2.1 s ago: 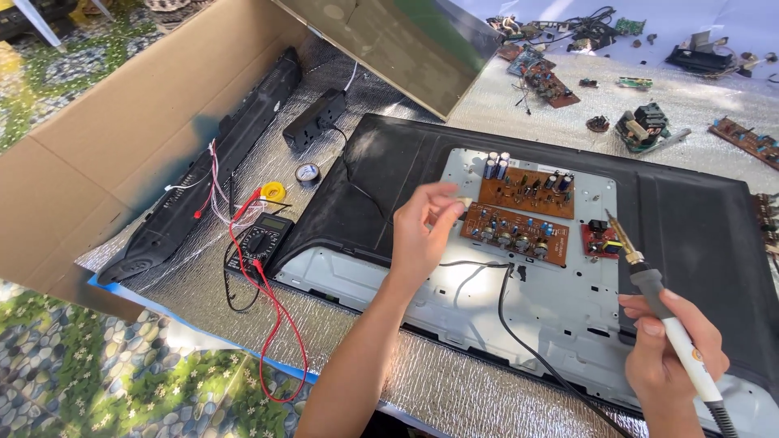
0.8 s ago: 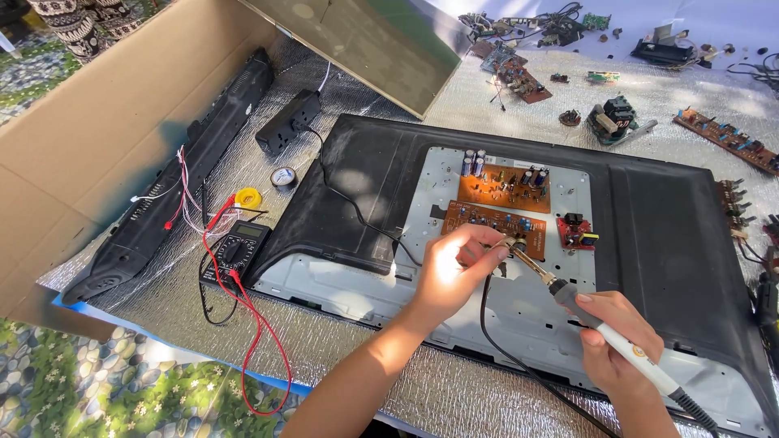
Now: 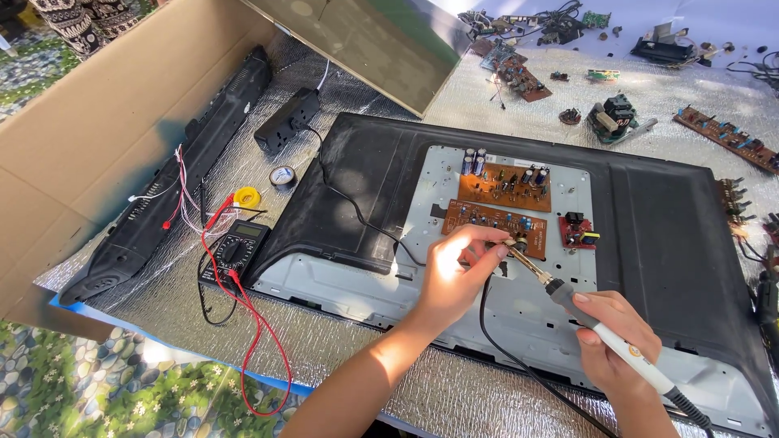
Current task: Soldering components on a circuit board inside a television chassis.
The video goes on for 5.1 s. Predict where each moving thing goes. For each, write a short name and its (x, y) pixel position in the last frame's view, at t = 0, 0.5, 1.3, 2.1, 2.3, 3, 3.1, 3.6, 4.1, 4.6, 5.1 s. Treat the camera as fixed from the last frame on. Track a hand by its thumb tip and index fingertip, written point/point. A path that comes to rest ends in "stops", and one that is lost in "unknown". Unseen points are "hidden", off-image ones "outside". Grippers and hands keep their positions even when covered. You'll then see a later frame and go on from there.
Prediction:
white and gray soldering iron: (592, 321) (580, 324) (561, 328) (592, 325) (580, 323) (581, 319) (587, 321) (564, 321) (563, 323) (558, 326) (568, 334)
small metal electronic component: (506, 243) (502, 237) (508, 246) (492, 238) (495, 249) (489, 234) (486, 233) (491, 233) (497, 236) (494, 236) (501, 238)
left hand: (503, 249)/(508, 239) (501, 243)/(498, 233) (508, 251)/(505, 241) (476, 232)/(477, 240) (487, 239)/(486, 244) (485, 240)/(480, 217) (486, 239)/(468, 206) (491, 243)/(481, 211) (492, 244)/(492, 229) (490, 242)/(493, 229) (498, 250)/(497, 235)
right hand: (583, 333)/(579, 300) (573, 331)/(571, 302) (551, 331)/(548, 304) (585, 341)/(575, 306) (569, 337)/(564, 302) (573, 332)/(570, 301) (576, 331)/(574, 300) (553, 334)/(557, 301) (550, 334)/(557, 303) (546, 333)/(551, 305) (556, 339)/(559, 311)

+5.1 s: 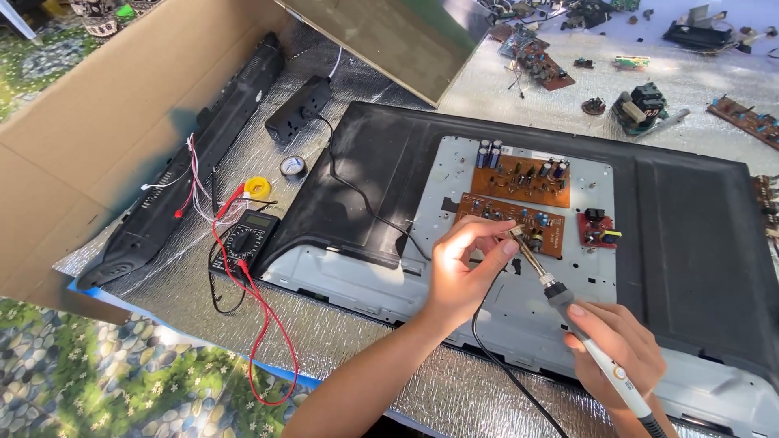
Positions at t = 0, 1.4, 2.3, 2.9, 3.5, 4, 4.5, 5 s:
white and gray soldering iron: (583, 333) (574, 336) (573, 338) (572, 335) (569, 339) (590, 332) (596, 328) (607, 332)
left hand: (512, 244)/(511, 228) (503, 237)/(516, 228) (500, 237)/(514, 227) (495, 234)/(510, 226) (498, 237)/(514, 225) (501, 237)/(513, 226) (509, 241)/(514, 226) (497, 234)/(505, 229)
right hand: (570, 337)/(574, 309) (562, 335)/(566, 312) (556, 335)/(563, 314) (552, 339)/(563, 309) (552, 339)/(563, 316) (575, 333)/(580, 305) (587, 335)/(588, 299) (594, 337)/(594, 306)

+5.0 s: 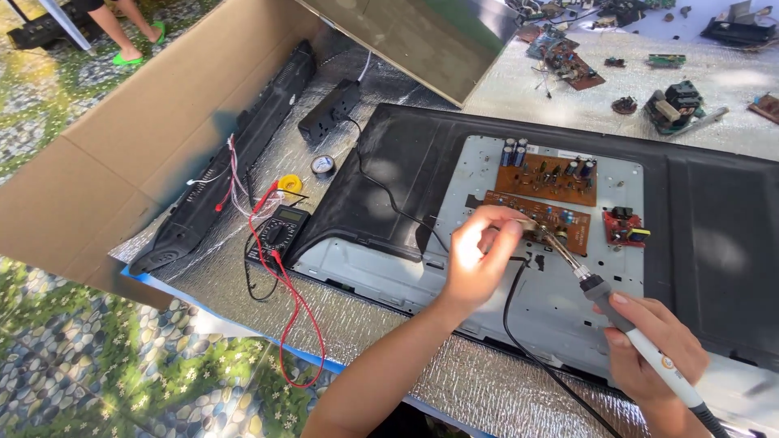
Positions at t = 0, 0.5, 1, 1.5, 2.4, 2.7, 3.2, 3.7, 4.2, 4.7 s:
white and gray soldering iron: (626, 325) (646, 316) (648, 316) (649, 316) (659, 311) (661, 313) (677, 308) (697, 303) (682, 302) (682, 297)
small metal electronic component: (531, 226) (525, 224) (527, 226) (531, 228) (534, 233) (539, 236) (546, 249) (564, 268) (543, 250) (557, 257)
left hand: (515, 225)/(523, 221) (515, 225)/(518, 211) (518, 226)/(521, 213) (521, 228)/(527, 214) (523, 231)/(536, 218) (531, 237)/(537, 226) (539, 247)/(547, 240) (558, 268)/(562, 268) (553, 259)/(562, 240) (560, 262)/(565, 248)
right hand: (612, 329)/(613, 299) (637, 320)/(630, 289) (637, 319)/(631, 289) (642, 322)/(636, 288) (654, 320)/(645, 287) (654, 320)/(645, 288) (671, 314)/(660, 284) (713, 303)/(679, 283) (686, 305)/(668, 280) (683, 297)/(666, 276)

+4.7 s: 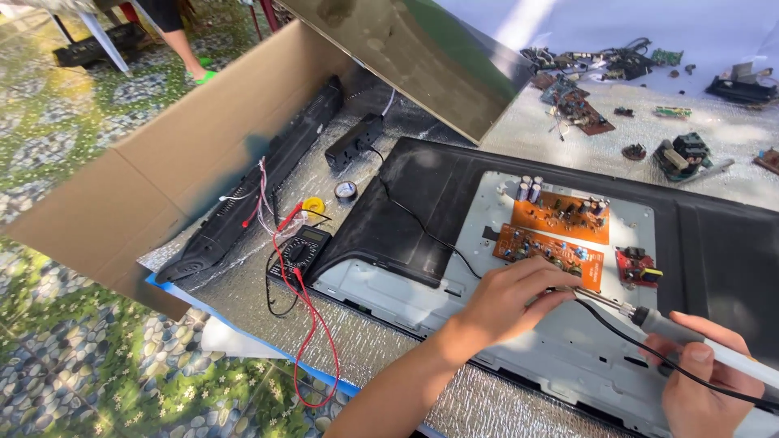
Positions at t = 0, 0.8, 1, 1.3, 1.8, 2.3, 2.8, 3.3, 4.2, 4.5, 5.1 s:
white and gray soldering iron: (691, 339) (669, 334) (676, 333) (689, 330) (689, 334) (704, 340) (707, 340) (707, 340) (700, 340) (695, 339) (705, 338)
left hand: (572, 296)/(577, 283) (556, 283)/(560, 274) (559, 285)/(564, 280) (562, 288)/(573, 282) (553, 288)/(557, 297) (574, 302)/(573, 290) (569, 298)/(573, 287) (572, 298)/(576, 287) (560, 294)/(566, 293) (560, 295)/(567, 294) (572, 299)/(571, 295)
right hand: (692, 339)/(676, 318) (665, 333)/(658, 314) (665, 336)/(664, 309) (687, 330)/(673, 309) (687, 336)/(672, 315) (704, 347)/(683, 320) (709, 348)/(687, 321) (711, 347)/(690, 322) (702, 339)/(679, 327) (697, 336)/(674, 324) (710, 338)/(686, 323)

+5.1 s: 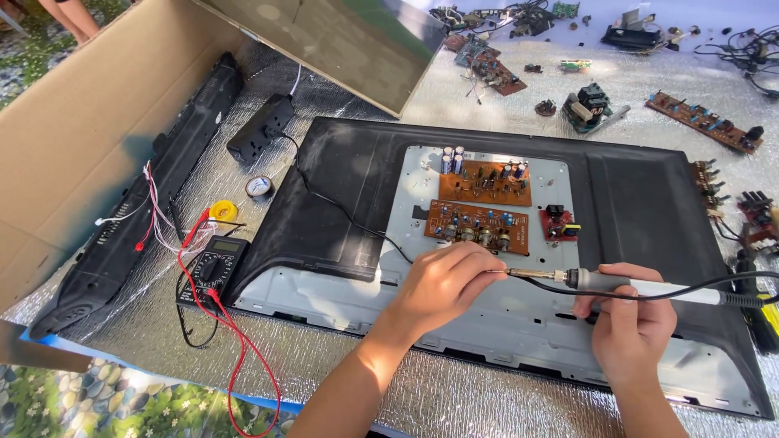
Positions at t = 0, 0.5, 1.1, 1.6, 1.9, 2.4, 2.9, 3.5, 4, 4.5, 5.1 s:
white and gray soldering iron: (621, 285) (622, 288) (636, 286) (632, 287) (630, 288) (627, 289) (626, 290) (624, 287) (624, 290) (631, 291) (636, 295)
left hand: (501, 274)/(500, 270) (503, 276)/(499, 271) (495, 267)/(494, 264) (497, 269)/(496, 266) (493, 266)/(491, 264) (493, 269)/(491, 266) (492, 269)/(489, 268) (488, 267)/(491, 265) (484, 265)/(493, 258) (495, 272)/(500, 256) (501, 276)/(504, 253)
right hand: (624, 285)/(604, 272) (629, 289)/(606, 276) (641, 289)/(618, 275) (638, 290)/(613, 276) (636, 290)/(612, 276) (632, 290)/(609, 278) (631, 291)/(607, 279) (630, 289)/(606, 277) (629, 289)/(605, 280) (637, 289)/(613, 279) (639, 293)/(621, 282)

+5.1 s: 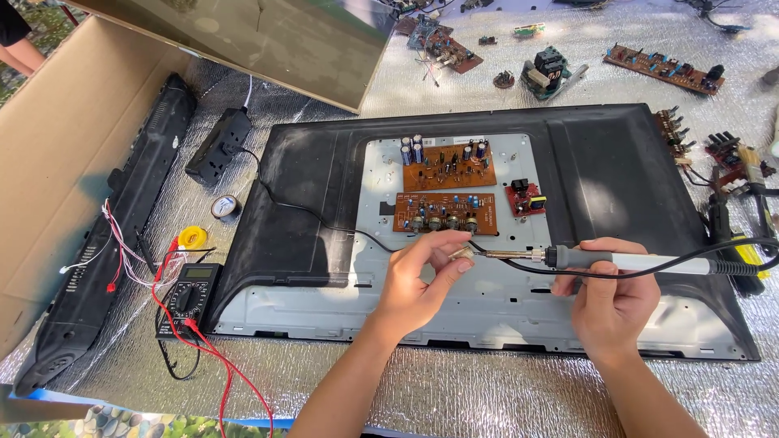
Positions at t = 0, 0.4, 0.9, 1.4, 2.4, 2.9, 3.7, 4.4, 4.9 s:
white and gray soldering iron: (602, 260) (602, 262) (596, 259) (594, 254) (612, 258) (626, 257) (612, 262) (606, 254) (605, 249)
small metal electronic component: (464, 253) (467, 261) (465, 263) (465, 273) (470, 270) (460, 256) (470, 264) (477, 273) (485, 278)
left hand: (467, 262)/(466, 239) (466, 266)/(463, 233) (466, 267)/(461, 235) (470, 276)/(467, 241) (471, 275)/(471, 264) (454, 255)/(459, 249) (463, 263)/(468, 257) (473, 266)/(482, 268) (479, 269)/(486, 275)
right hand: (604, 258)/(587, 249) (605, 261)/(586, 250) (602, 256)/(577, 247) (603, 257)/(575, 250) (617, 254)/(595, 248) (629, 257)/(608, 249) (616, 266)/(595, 251) (610, 251)/(586, 247) (608, 246)/(584, 245)

